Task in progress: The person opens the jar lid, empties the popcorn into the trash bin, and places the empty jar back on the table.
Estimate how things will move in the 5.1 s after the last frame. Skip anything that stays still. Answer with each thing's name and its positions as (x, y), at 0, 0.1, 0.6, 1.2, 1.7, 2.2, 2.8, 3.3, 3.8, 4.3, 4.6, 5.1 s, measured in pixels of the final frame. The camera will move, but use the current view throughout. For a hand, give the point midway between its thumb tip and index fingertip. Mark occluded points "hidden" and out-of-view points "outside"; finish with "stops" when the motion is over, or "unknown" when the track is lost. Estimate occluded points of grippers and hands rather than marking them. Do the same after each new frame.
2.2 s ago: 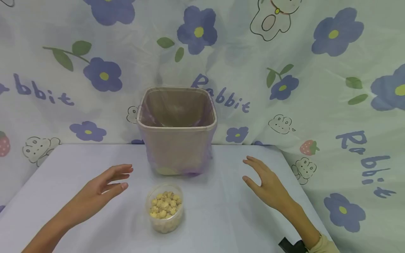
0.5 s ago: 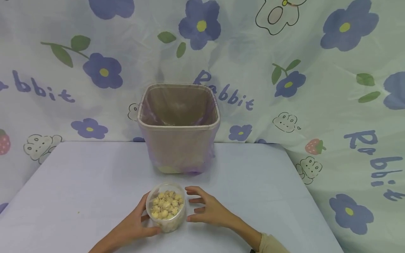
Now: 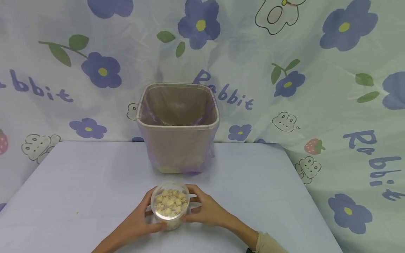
clear plastic jar: (170, 209) (172, 209) (180, 203) (186, 194) (187, 182) (193, 181) (194, 188) (193, 186) (194, 181) (194, 188) (195, 188) (196, 191)
clear round plastic lid: (170, 200) (172, 200) (180, 189) (186, 179) (188, 169) (195, 169) (195, 175) (195, 171) (197, 170) (197, 174) stops
yellow popcorn: (171, 204) (173, 204) (180, 196) (186, 187) (187, 177) (194, 176) (194, 182) (193, 179) (194, 177) (194, 182) (195, 182) (197, 184)
left hand: (158, 206) (159, 205) (167, 197) (175, 187) (178, 176) (185, 177) (186, 180) (186, 178) (188, 175) (188, 181) stops
right hand: (174, 204) (175, 203) (183, 195) (188, 185) (192, 174) (190, 172) (188, 176) (193, 171) (190, 170) (192, 175) (198, 175) (192, 176)

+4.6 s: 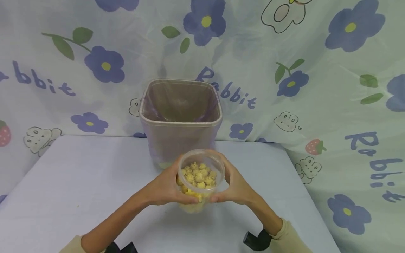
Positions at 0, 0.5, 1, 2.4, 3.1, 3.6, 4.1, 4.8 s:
clear plastic jar: (197, 185) (198, 188) (200, 180) (206, 200) (203, 171) (203, 172) (203, 176) (204, 169)
clear round plastic lid: (202, 170) (201, 173) (201, 166) (206, 180) (205, 160) (206, 160) (205, 162) (206, 158)
yellow popcorn: (198, 179) (199, 182) (200, 174) (206, 192) (203, 167) (203, 167) (203, 171) (204, 165)
left hand: (192, 179) (194, 179) (194, 172) (201, 190) (195, 168) (196, 167) (195, 172) (195, 166)
right hand: (201, 173) (195, 173) (194, 167) (200, 177) (202, 163) (200, 161) (201, 163) (198, 161)

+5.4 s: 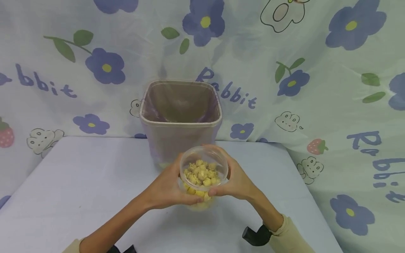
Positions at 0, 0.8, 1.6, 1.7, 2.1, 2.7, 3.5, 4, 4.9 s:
clear plastic jar: (201, 183) (201, 176) (200, 172) (200, 172) (203, 184) (205, 176) (208, 185) (204, 174) (203, 175)
clear round plastic lid: (204, 167) (204, 163) (202, 162) (203, 164) (206, 171) (208, 165) (211, 173) (207, 164) (206, 166)
right hand: (200, 167) (199, 163) (201, 165) (199, 165) (203, 171) (207, 166) (210, 171) (203, 167) (202, 169)

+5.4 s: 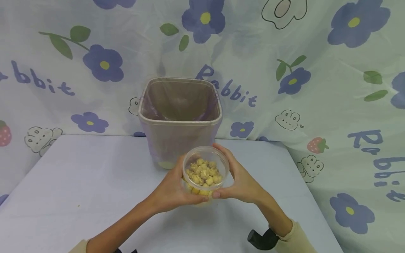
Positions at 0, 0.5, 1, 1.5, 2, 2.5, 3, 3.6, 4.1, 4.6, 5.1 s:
clear plastic jar: (204, 179) (204, 176) (204, 185) (195, 176) (186, 172) (178, 171) (174, 171) (170, 170) (166, 167) (159, 162) (154, 159)
clear round plastic lid: (206, 167) (207, 164) (218, 160) (256, 157) (268, 163) (260, 179) (262, 182) (263, 185) stops
yellow popcorn: (204, 175) (205, 171) (205, 181) (195, 174) (186, 170) (178, 169) (174, 169) (170, 167) (166, 165) (159, 160) (154, 158)
left hand: (195, 175) (197, 172) (198, 179) (187, 175) (178, 171) (170, 169) (166, 169) (162, 168) (157, 165) (151, 162) (146, 159)
right hand: (205, 166) (202, 166) (215, 161) (242, 158) (255, 163) (259, 174) (261, 181) (261, 187) (261, 189) (261, 178) (257, 144)

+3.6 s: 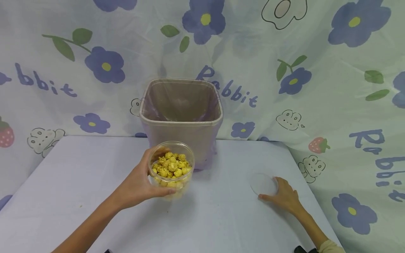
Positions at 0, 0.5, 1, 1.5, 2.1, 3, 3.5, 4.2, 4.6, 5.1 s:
clear plastic jar: (171, 170) (167, 167) (160, 162) (155, 160) (145, 156) (123, 131) (122, 86) (146, 72) (154, 73) (154, 76)
yellow popcorn: (171, 167) (167, 165) (160, 161) (155, 158) (145, 155) (123, 130) (120, 89) (148, 77) (155, 77) (158, 82)
left hand: (163, 168) (158, 165) (152, 162) (147, 159) (137, 157) (112, 134) (112, 91) (136, 70) (144, 73) (151, 78)
right hand: (262, 188) (262, 190) (262, 178) (257, 144) (235, 114) (203, 104) unknown

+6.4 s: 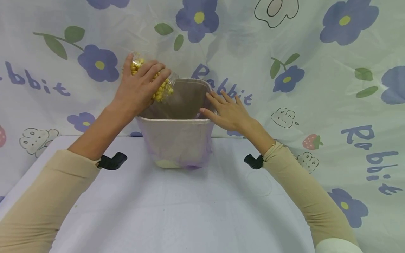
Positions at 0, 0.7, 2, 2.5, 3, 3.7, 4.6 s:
clear plastic jar: (154, 78) (155, 79) (159, 75) (160, 74) (151, 75) (103, 66) (88, 142)
yellow popcorn: (161, 88) (164, 96) (177, 113) (190, 118) stops
left hand: (151, 81) (152, 82) (153, 83) (154, 82) (147, 76) (92, 61) (73, 140)

